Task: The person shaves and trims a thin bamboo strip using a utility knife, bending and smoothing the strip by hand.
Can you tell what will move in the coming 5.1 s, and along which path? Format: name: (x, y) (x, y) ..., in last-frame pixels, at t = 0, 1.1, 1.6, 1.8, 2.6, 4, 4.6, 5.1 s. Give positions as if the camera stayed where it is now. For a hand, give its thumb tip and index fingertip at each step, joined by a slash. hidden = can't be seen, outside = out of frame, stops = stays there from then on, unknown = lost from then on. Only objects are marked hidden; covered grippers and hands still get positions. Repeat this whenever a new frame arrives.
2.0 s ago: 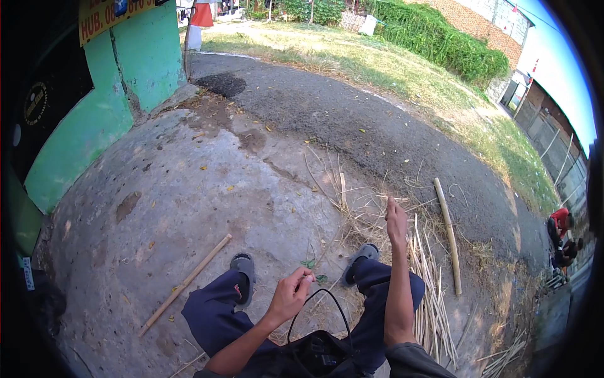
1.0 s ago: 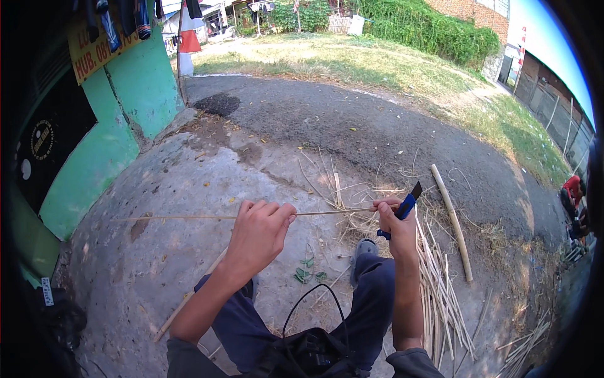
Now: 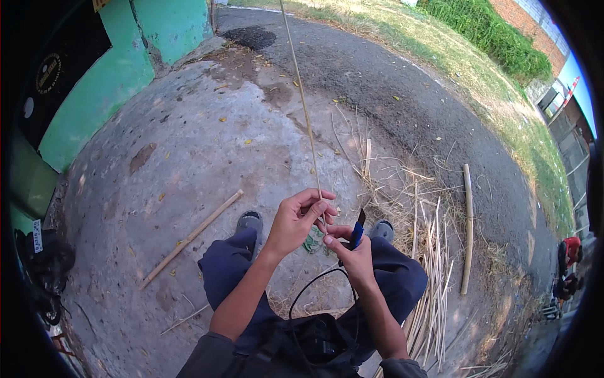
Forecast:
thin bamboo strip: (304, 106) (248, 123) (217, 208) (235, 225) (259, 246) (289, 258) (279, 257) (282, 256)
blue utility knife: (357, 234) (363, 236) (386, 229) (387, 229) (357, 224) (376, 208) (376, 210) (339, 228)
left hand: (326, 201)/(333, 197) (319, 207)/(322, 206) (329, 230)/(332, 220) (331, 268)/(331, 258) (315, 221)/(313, 222) (325, 237)/(324, 234) (313, 232)/(314, 231) (319, 227)/(320, 228)
right hand: (327, 238)/(328, 233) (337, 235)/(336, 230) (365, 221)/(368, 216) (370, 221)/(372, 216) (350, 226)/(369, 211) (372, 210)/(382, 213) (382, 212)/(383, 212) (333, 228)/(344, 224)

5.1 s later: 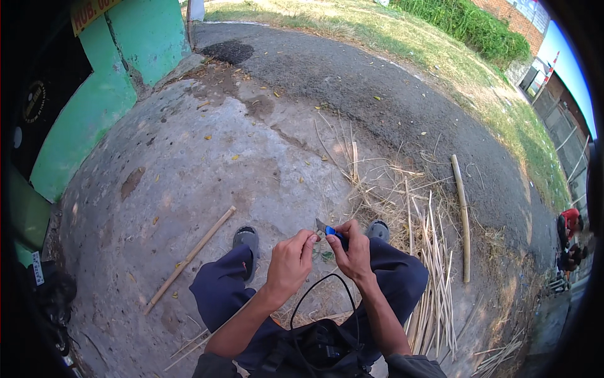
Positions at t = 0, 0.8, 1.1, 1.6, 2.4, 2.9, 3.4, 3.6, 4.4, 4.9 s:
thin bamboo strip: (281, 268) (289, 272) (292, 272) (293, 270) (286, 273) (286, 276) (285, 266) (292, 267) (309, 271) (294, 273)
blue utility knife: (334, 234) (382, 205) (386, 216) (377, 210) (340, 225) (372, 200) (384, 206) (394, 206) (407, 215) (341, 240)
left hand: (314, 236)/(315, 236) (316, 247)/(318, 247) (322, 249)/(325, 248) (321, 247)/(322, 245) (317, 243)/(320, 234) (313, 255)/(318, 243) (306, 245)/(308, 248) (316, 249)/(317, 252) (335, 254)/(338, 245) (323, 243)/(325, 243)
right hand: (328, 235)/(338, 230) (383, 207)/(383, 210) (371, 206)/(371, 202) (371, 210)/(362, 213) (333, 227)/(344, 233) (371, 200)/(370, 215) (373, 201)/(363, 197) (372, 203)/(370, 195) (387, 209)/(386, 204) (335, 243)/(344, 242)

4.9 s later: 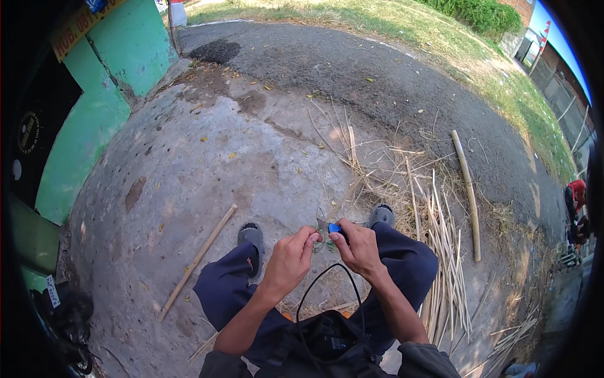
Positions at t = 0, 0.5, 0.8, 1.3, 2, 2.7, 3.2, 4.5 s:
thin bamboo strip: (289, 267) (290, 270) (289, 265) (289, 266) (292, 266) (268, 269) (222, 177) (222, 158)
blue utility knife: (336, 230) (359, 207) (341, 226) (336, 225) (348, 212) (384, 198) (369, 215) (354, 226)
left hand: (315, 235)/(318, 234) (315, 242)/(317, 241) (315, 238)/(317, 242) (315, 238)/(314, 240) (316, 242)/(315, 243) (298, 243)/(293, 245) (297, 214)/(294, 204) (301, 212)/(304, 201)
right hand: (330, 234)/(339, 232) (353, 211)/(362, 217) (335, 230)/(346, 232) (328, 230)/(342, 230) (342, 215)/(355, 219) (369, 192)/(371, 191) (346, 217)/(345, 219) (326, 232)/(324, 227)

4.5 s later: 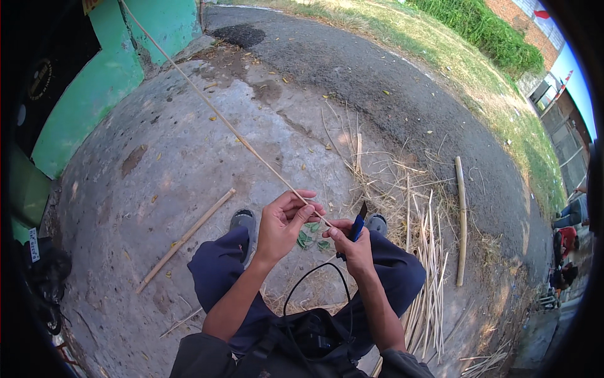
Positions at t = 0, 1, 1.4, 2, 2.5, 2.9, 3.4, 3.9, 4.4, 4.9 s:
thin bamboo strip: (241, 138) (271, 224) (297, 244) (319, 257) (318, 243) (315, 246) (323, 256) (314, 252) (314, 248) (316, 247)
blue utility knife: (357, 228) (395, 216) (375, 215) (373, 220) (357, 215) (352, 218) (384, 205) (345, 230) stops
left hand: (311, 205)/(315, 195) (324, 228)/(320, 218) (325, 224)/(322, 223) (339, 235)/(342, 243) (329, 229)/(333, 242) (324, 232)/(331, 243) (333, 238)/(343, 247) (324, 238)/(330, 250) stops
right hand: (330, 230)/(327, 225) (375, 207)/(368, 207) (377, 213)/(373, 191) (349, 218)/(350, 207) (352, 219)/(359, 207) (344, 225)/(352, 217) (365, 206)/(363, 209) (346, 229)/(348, 224) (334, 239)/(348, 236) (339, 236)/(348, 234)

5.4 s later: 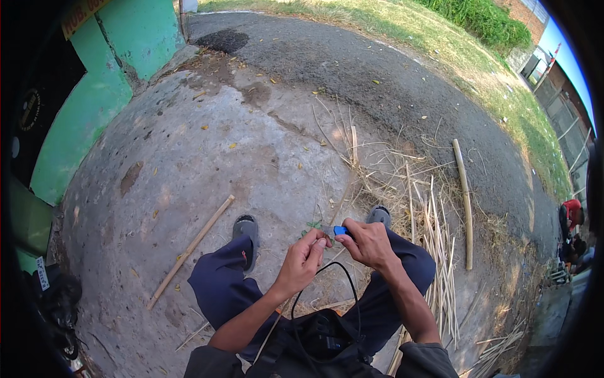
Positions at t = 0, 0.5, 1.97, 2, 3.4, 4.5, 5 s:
blue utility knife: (342, 231) (356, 214) (343, 227) (349, 218) (353, 209) (342, 218) (353, 214)
left hand: (324, 240)/(327, 244) (328, 248)/(332, 255) (326, 243)/(330, 252) (326, 244)/(330, 253) (315, 237)/(321, 250) (319, 240)/(321, 253) (321, 247)/(323, 259)
right hand: (335, 238)/(350, 233) (350, 221)/(364, 220) (339, 229)/(354, 227) (342, 224)/(357, 224) (349, 214)/(353, 209) (338, 226)/(347, 220) (353, 217)/(358, 214)

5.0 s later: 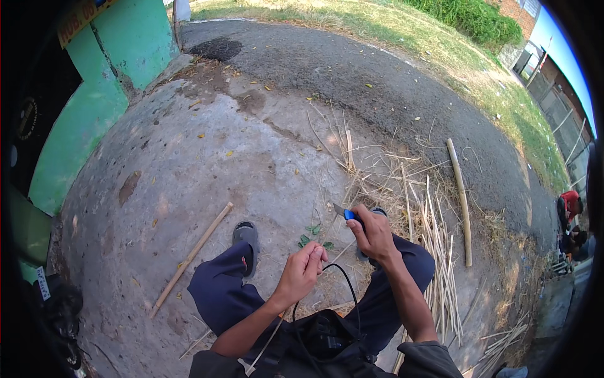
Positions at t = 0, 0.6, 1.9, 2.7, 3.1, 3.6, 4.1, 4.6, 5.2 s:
blue utility knife: (350, 215) (350, 213) (380, 194) (377, 204) (336, 230) (333, 231) (340, 223) (358, 205) (396, 182)
left hand: (321, 249)/(323, 260) (324, 248)/(326, 262) (321, 252)/(327, 260) (325, 243)/(328, 248) (321, 239)/(324, 243) (318, 238)/(322, 243) (320, 240)/(323, 246) (325, 249)/(327, 252) (323, 257)/(325, 261)
right hand: (350, 218)/(355, 215) (347, 218)/(353, 213) (364, 196)/(358, 190) (363, 205)/(360, 200) (329, 237)/(337, 229) (327, 238)/(336, 230) (333, 229)/(341, 221) (351, 210)/(358, 207) (394, 184)/(388, 191)

